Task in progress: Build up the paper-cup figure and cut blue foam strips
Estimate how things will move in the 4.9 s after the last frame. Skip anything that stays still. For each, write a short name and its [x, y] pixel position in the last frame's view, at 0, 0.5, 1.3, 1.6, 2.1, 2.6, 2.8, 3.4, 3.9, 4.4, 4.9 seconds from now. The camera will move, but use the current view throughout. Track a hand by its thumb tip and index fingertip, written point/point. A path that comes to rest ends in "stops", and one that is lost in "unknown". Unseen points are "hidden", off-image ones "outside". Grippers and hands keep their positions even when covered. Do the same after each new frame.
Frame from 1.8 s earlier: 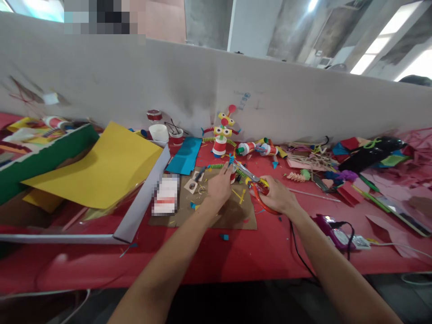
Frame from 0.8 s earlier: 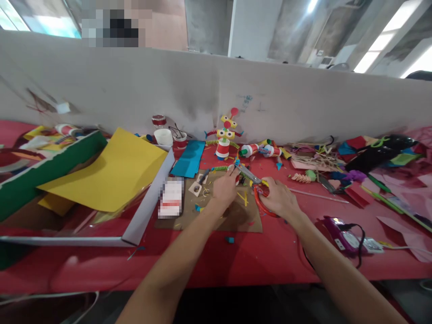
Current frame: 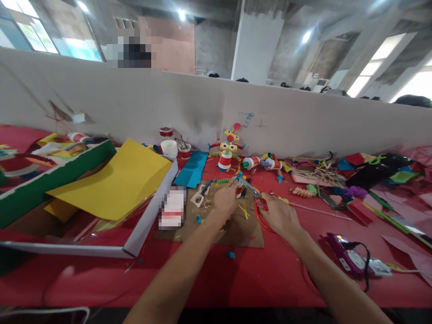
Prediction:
red and yellow scissors: [257, 195] [265, 194] [278, 203] [281, 208] [264, 207] [260, 198] stops
left hand: [233, 193]/[237, 181] [234, 192]/[237, 180] [228, 186]/[228, 181] [239, 190]/[235, 177] [241, 185]/[228, 181] [232, 187]/[235, 180] [231, 187]/[236, 183] [232, 189]/[237, 183] [230, 189]/[235, 184] [231, 188]/[236, 186] [231, 185]/[234, 185]
right hand: [261, 204]/[262, 198] [264, 201]/[270, 196] [277, 213]/[279, 203] [281, 218]/[283, 207] [265, 217]/[269, 204] [262, 205]/[264, 194] [262, 204]/[264, 193] [265, 206]/[265, 196] [261, 202]/[262, 195] [263, 204]/[261, 197] [265, 205]/[263, 197]

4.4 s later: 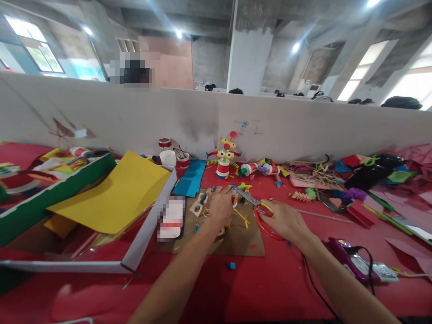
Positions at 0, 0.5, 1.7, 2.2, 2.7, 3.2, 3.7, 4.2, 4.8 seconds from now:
red and yellow scissors: [259, 205] [259, 205] [261, 209] [260, 207] [259, 208] [262, 204] [273, 214] [264, 234] [263, 235]
left hand: [230, 196]/[235, 194] [229, 193]/[232, 193] [231, 190]/[232, 188] [232, 189]/[233, 187] [232, 189]/[232, 188] [232, 189]/[232, 187] [236, 195]/[225, 185] [232, 198]/[231, 186] [213, 227]/[212, 213]
right hand: [261, 211]/[260, 205] [263, 212]/[261, 204] [264, 217]/[265, 204] [264, 217]/[264, 204] [261, 215]/[259, 206] [265, 212]/[263, 203] [275, 225]/[275, 213] [264, 241]/[264, 232] [263, 245]/[263, 232]

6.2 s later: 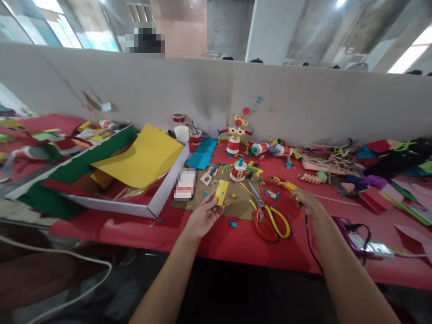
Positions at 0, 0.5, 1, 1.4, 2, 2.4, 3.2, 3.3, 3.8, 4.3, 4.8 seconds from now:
yellow hot glue gun: [287, 186] [272, 187] [264, 196] [258, 204] [255, 204] [256, 205] [256, 204] [255, 204] [256, 204] [255, 204] [266, 196]
right hand: [286, 192]/[292, 195] [269, 196]/[271, 194] unknown

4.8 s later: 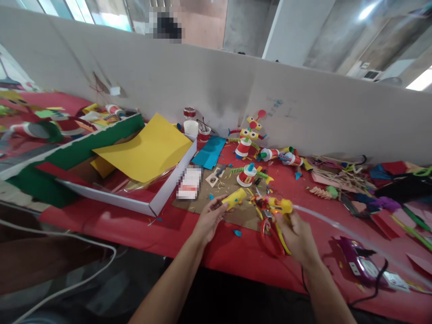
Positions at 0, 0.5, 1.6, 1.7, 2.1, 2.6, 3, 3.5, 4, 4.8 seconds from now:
yellow tube with eyes: [235, 199] [229, 194] [259, 193] [270, 175] [258, 159] [256, 160] stops
yellow hot glue gun: [277, 206] [288, 200] [297, 203] stops
left hand: [229, 204]/[227, 196] [225, 204]/[220, 193] [237, 200]/[230, 178] [240, 185]/[234, 167] [254, 168]/[251, 162] [252, 168]/[252, 166] [250, 167]/[249, 166] [248, 167]/[248, 168] [237, 170]/[234, 160] [248, 168]/[241, 146]
right hand: [277, 214]/[276, 218] [297, 202]/[299, 212] [266, 198]/[265, 188] [273, 182]/[273, 175] [263, 161]/[263, 155] [259, 164]/[259, 157] [259, 167]/[258, 159] [259, 167]/[255, 160] [260, 165]/[256, 155] [260, 164]/[257, 156]

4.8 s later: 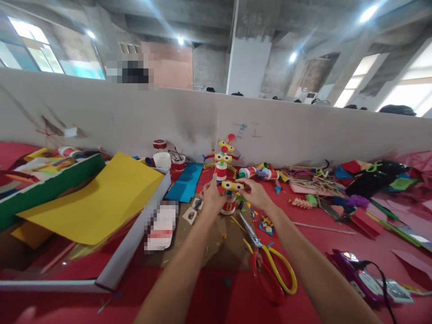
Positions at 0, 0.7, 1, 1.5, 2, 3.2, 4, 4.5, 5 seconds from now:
right hand: [240, 190]/[235, 182] [235, 189]/[231, 183] [234, 190]/[230, 184] [234, 188]/[229, 183] [235, 188]/[231, 182] [235, 191]/[231, 174] [251, 192]/[247, 178] [296, 233]/[293, 225] [241, 192]/[238, 173]

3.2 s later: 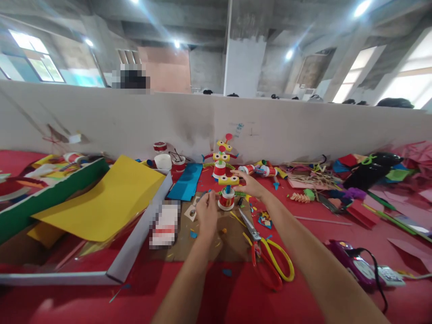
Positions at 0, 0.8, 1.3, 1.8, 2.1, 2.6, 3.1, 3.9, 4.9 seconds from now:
yellow tube with eyes: [229, 181] [229, 182] [226, 182] [226, 181] [228, 180] [235, 174] [243, 196] [220, 232] [221, 230]
yellow hot glue gun: [282, 215] [282, 215] [282, 215] hidden hidden hidden hidden [281, 218] [278, 242]
left hand: [213, 194]/[218, 195] [223, 189]/[228, 177] [222, 194]/[220, 173] [218, 191]/[212, 177] [228, 198]/[224, 194] [229, 189]/[227, 188] [225, 195]/[226, 187] [211, 242]/[209, 230] [211, 240]/[213, 236]
right hand: [233, 188]/[229, 171] [248, 188]/[244, 174] [293, 224]/[290, 218] [239, 187]/[234, 169] [235, 185]/[230, 178] [238, 180]/[237, 175] [256, 196]/[252, 195] [283, 228]/[285, 230] [272, 247]/[270, 246]

